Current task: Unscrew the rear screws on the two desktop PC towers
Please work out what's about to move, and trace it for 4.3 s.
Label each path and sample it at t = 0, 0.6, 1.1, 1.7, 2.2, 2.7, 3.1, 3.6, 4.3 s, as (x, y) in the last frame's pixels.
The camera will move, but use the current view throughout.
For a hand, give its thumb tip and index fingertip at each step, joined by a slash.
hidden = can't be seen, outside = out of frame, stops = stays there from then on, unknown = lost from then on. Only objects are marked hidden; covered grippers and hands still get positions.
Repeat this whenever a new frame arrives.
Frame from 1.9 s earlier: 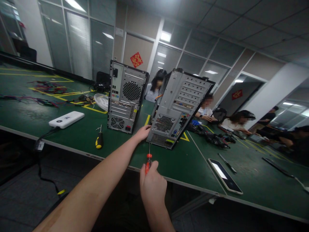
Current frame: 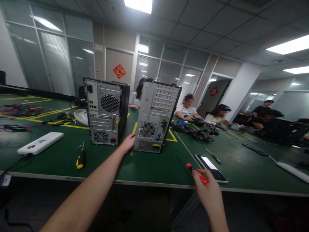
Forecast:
red and black screwdriver: (191, 168) (190, 168) (187, 170) (171, 176) (172, 177) (175, 180) (174, 177) (178, 169) (165, 172)
left hand: (139, 135)/(140, 135) (139, 135)/(139, 135) (126, 134)/(128, 136) (146, 163)/(148, 157) (144, 160)/(146, 159) (146, 165)/(149, 164) (145, 165)/(149, 158) (136, 141)/(137, 140) (136, 132)/(138, 135)
right hand: (193, 170)/(195, 174) (192, 169)/(194, 173) (192, 173)/(193, 175) (179, 179)/(179, 181) (180, 181)/(179, 182) (183, 188)/(181, 179) (181, 185)/(179, 178) (181, 176)/(185, 176) (166, 178)/(170, 180)

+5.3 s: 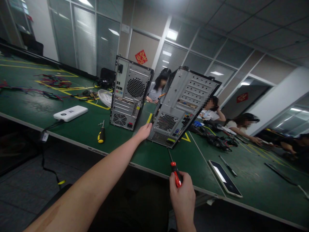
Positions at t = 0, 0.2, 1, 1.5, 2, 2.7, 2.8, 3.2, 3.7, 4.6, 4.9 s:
right hand: (173, 173)/(176, 175) (174, 173)/(176, 174) (173, 172)/(175, 173) (174, 169)/(172, 168) (174, 175)/(171, 169) (174, 171)/(170, 168) (172, 173)/(170, 168) (173, 175)/(170, 168) (173, 171)/(170, 166) (173, 172)/(170, 166) (171, 172)/(169, 168)

